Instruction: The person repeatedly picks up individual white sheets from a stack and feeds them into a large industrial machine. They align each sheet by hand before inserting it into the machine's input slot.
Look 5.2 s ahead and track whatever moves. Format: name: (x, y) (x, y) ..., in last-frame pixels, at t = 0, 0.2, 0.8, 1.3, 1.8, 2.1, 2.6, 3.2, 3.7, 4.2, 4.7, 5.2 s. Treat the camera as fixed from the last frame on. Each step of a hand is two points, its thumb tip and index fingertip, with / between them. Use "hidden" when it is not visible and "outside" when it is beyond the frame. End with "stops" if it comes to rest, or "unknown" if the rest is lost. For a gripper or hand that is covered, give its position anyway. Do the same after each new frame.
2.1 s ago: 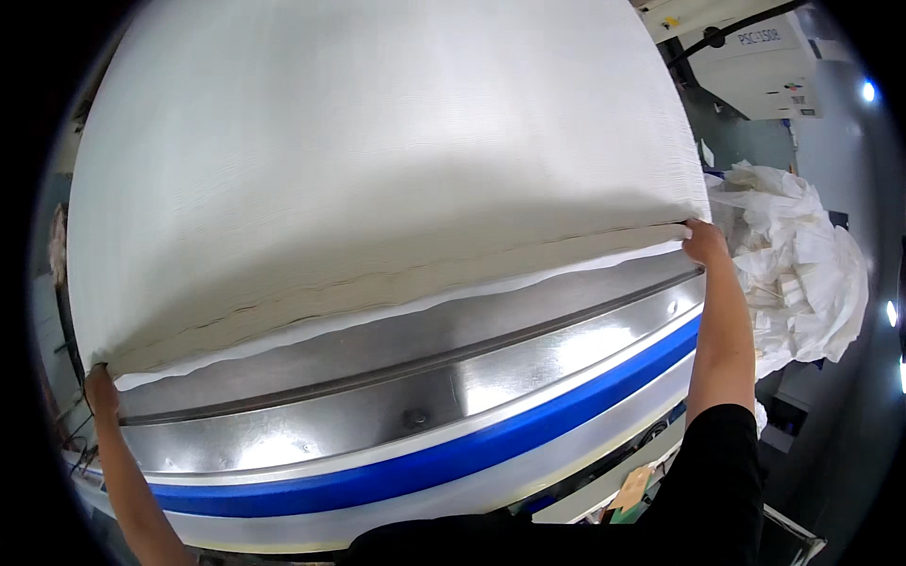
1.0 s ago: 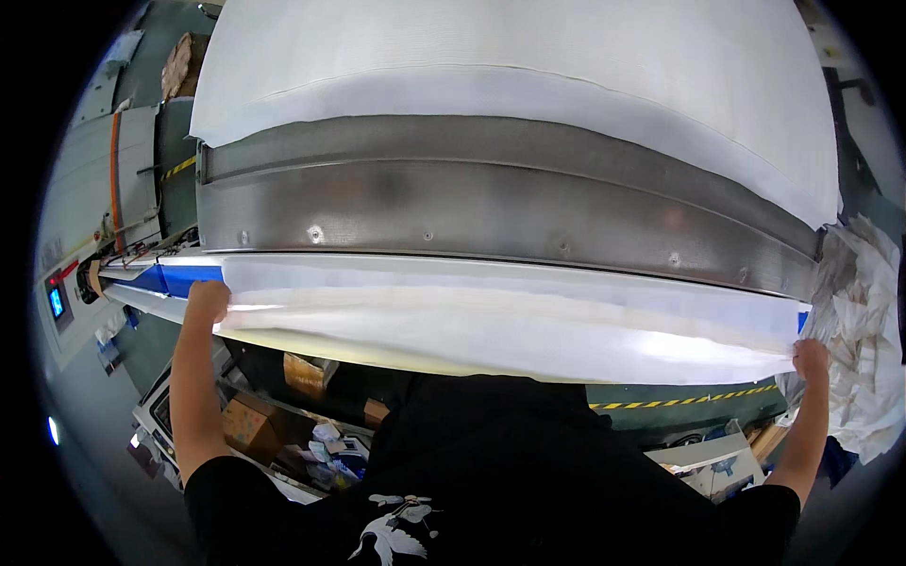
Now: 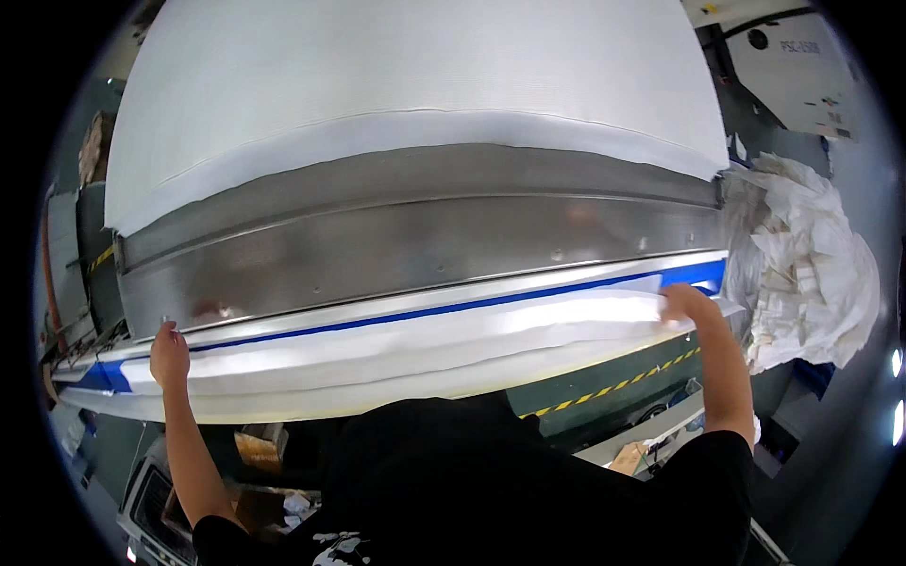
long folded white sheet: (422, 344) (404, 339) (252, 366) (252, 366) (252, 366) (252, 366) (252, 366) (252, 366) hidden hidden hidden hidden
long folded white sheet: hidden hidden hidden hidden hidden (213, 176) (216, 176) (236, 182) (401, 154) (441, 165) (381, 144) (397, 344)
left hand: (172, 334)/(170, 324) (188, 326)/(185, 317) (184, 269)/(172, 256) (189, 239)/(176, 230) (187, 242)/(171, 231) (141, 220)/(124, 208) (140, 219)/(128, 208) (135, 247)/(129, 226) (129, 231)/(133, 224) (118, 240)/(120, 240) (89, 260)/(95, 241) (150, 387)/(154, 382)
right hand: (667, 324)/(662, 306) (633, 312)/(633, 292) (535, 256)/(541, 253) (170, 182)/(177, 177) (143, 173)/(150, 168) (144, 171)/(151, 163) (144, 168)/(151, 163) (249, 155)/(273, 147) (638, 127)/(646, 153) (703, 179)/(703, 174) (762, 202)/(758, 186) (733, 294)/(730, 287)

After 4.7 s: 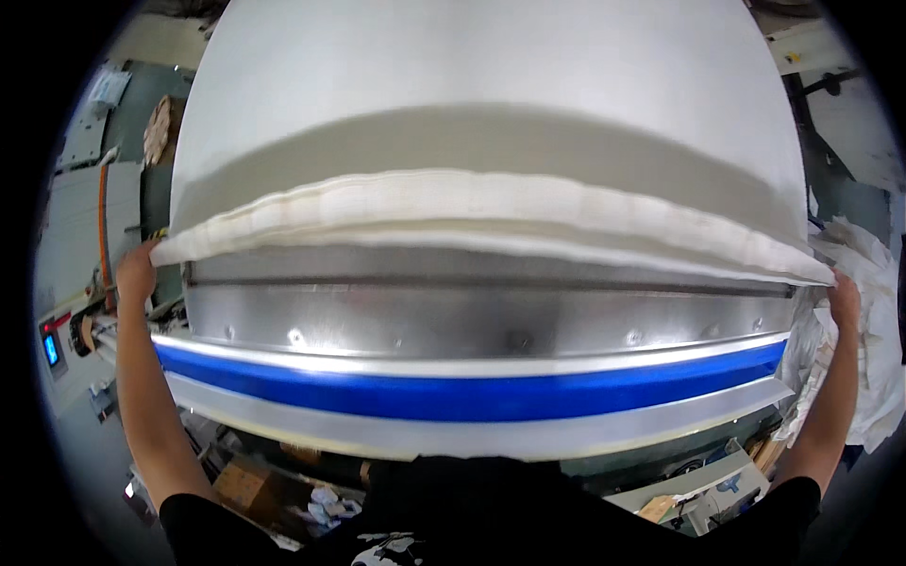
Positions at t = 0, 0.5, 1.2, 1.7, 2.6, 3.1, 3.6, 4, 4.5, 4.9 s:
long folded white sheet: (481, 209) (472, 401) (436, 393) (482, 403) hidden hidden hidden hidden hidden hidden
left hand: (149, 257)/(156, 239) (204, 382)/(209, 377) (188, 372)/(186, 367) (234, 352)/(230, 344) (289, 379)/(293, 387) (295, 370)/(302, 379) (285, 363)/(291, 362) (279, 359)/(284, 361) stops
right hand: (833, 290)/(832, 272) (788, 379)/(788, 371) (768, 383)/(769, 383) (718, 405)/(717, 380) (665, 390)/(670, 398) (681, 355)/(682, 359) (697, 349)/(696, 355) (697, 353)/(694, 353) stops

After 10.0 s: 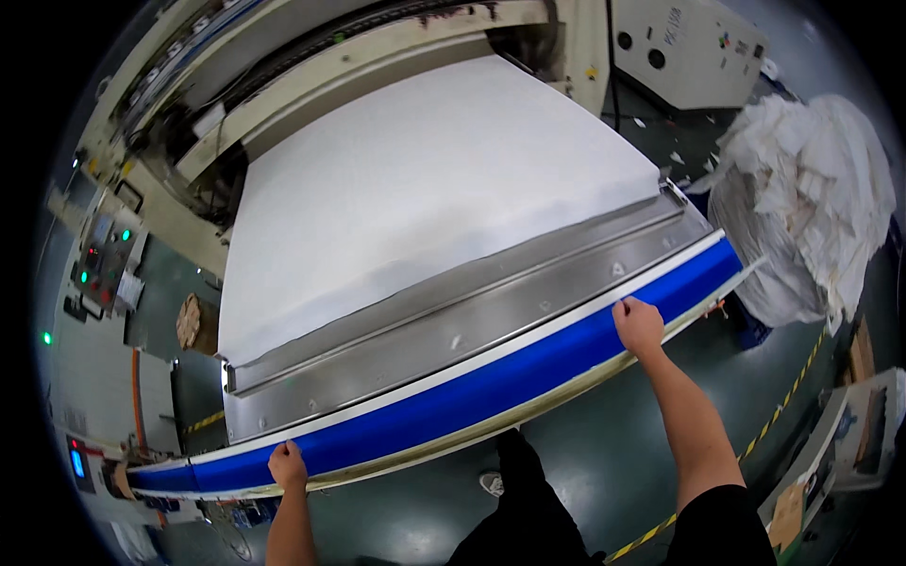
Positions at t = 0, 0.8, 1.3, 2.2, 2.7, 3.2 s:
left hand: (289, 441)/(293, 450) (280, 441)/(286, 457) (279, 441)/(283, 455) (300, 440)/(304, 451) (304, 440)/(307, 449) (308, 437)/(311, 444)

